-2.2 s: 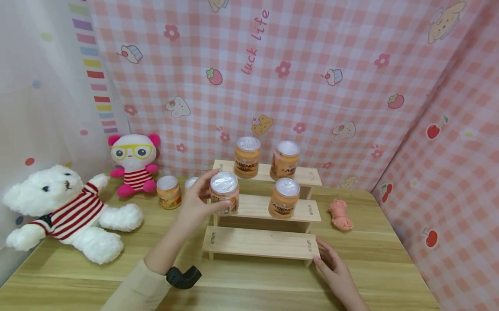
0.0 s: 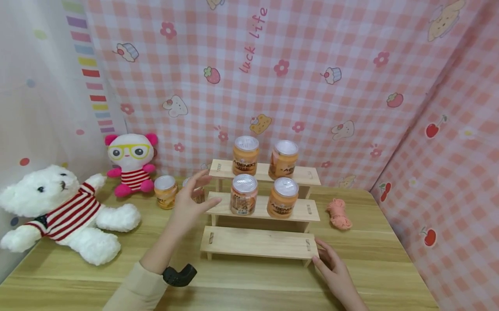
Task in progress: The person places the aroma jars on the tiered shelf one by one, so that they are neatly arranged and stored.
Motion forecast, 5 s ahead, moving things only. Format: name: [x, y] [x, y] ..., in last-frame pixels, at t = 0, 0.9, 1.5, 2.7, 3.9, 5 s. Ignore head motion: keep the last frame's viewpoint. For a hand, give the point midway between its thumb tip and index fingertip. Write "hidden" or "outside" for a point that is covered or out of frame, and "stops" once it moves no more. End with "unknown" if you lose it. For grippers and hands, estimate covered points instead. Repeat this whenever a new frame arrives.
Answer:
orange aroma jar with silver lid: [166, 193] [166, 193] [167, 192] [162, 189] [184, 209] [238, 227]
left hand: [215, 182] [173, 177] [170, 178] [166, 177] [190, 195] [243, 217]

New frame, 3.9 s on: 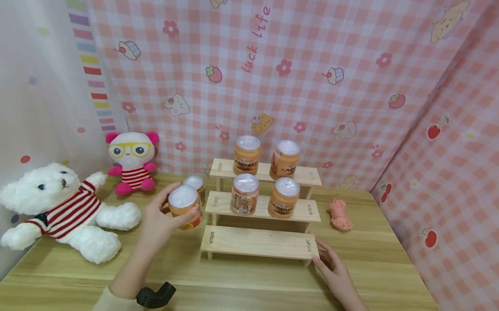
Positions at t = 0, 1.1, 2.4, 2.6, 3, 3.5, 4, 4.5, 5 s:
orange aroma jar with silver lid: [186, 208] [239, 227] [277, 234] [279, 234] [281, 236] stops
left hand: [191, 194] [244, 217] [281, 224] [283, 224] [285, 227] [286, 227] [286, 227] [282, 226] [258, 221]

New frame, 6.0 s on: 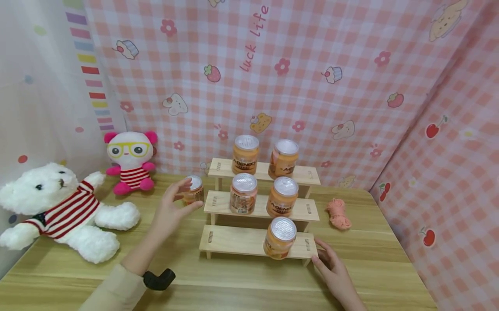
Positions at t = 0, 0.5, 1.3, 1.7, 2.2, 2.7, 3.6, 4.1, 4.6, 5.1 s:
orange aroma jar with silver lid: [193, 192] [193, 192] [193, 192] [193, 193] [190, 194] [188, 194] [184, 196] [195, 206] [215, 217] [231, 226]
left hand: [199, 189] [193, 184] [196, 184] [195, 184] [193, 186] [192, 185] [188, 187] [199, 199] [219, 210] [236, 218]

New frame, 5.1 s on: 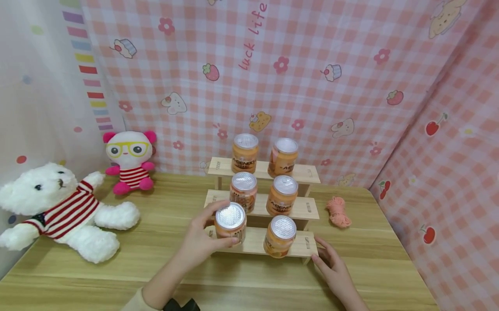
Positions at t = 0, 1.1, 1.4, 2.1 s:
orange aroma jar with silver lid: [231, 225] [239, 232] stops
left hand: [235, 217] [243, 224] stops

